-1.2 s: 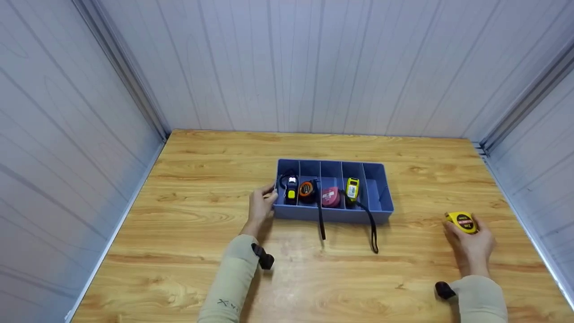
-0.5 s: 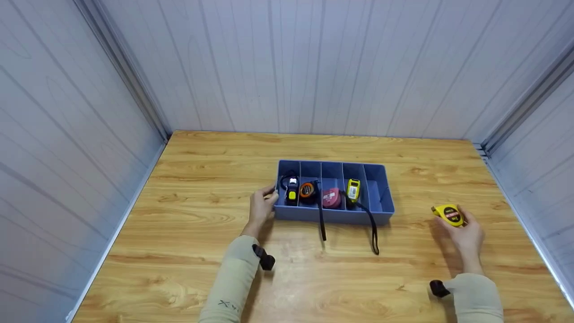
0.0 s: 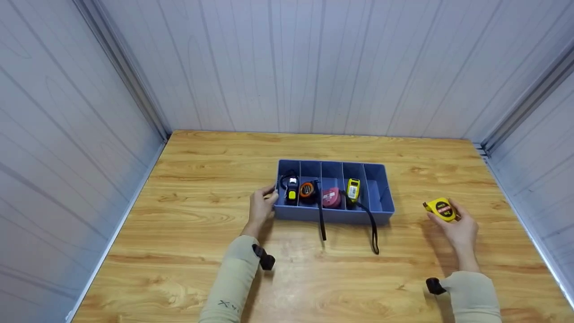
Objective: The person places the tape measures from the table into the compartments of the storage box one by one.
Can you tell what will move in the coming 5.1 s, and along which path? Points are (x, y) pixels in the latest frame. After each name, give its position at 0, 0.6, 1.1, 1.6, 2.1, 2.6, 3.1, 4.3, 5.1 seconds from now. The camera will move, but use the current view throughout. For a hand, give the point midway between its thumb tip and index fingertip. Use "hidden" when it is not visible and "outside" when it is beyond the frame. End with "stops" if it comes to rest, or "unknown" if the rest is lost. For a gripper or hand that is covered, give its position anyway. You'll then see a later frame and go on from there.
yellow tape measure with round black label: (441, 209) (427, 203) (417, 200) (405, 197) (398, 192) (392, 188) (385, 186) (382, 186) (380, 187)
right hand: (437, 204) (422, 199) (412, 197) (400, 194) (392, 189) (386, 185) (380, 183) (378, 183) (374, 185)

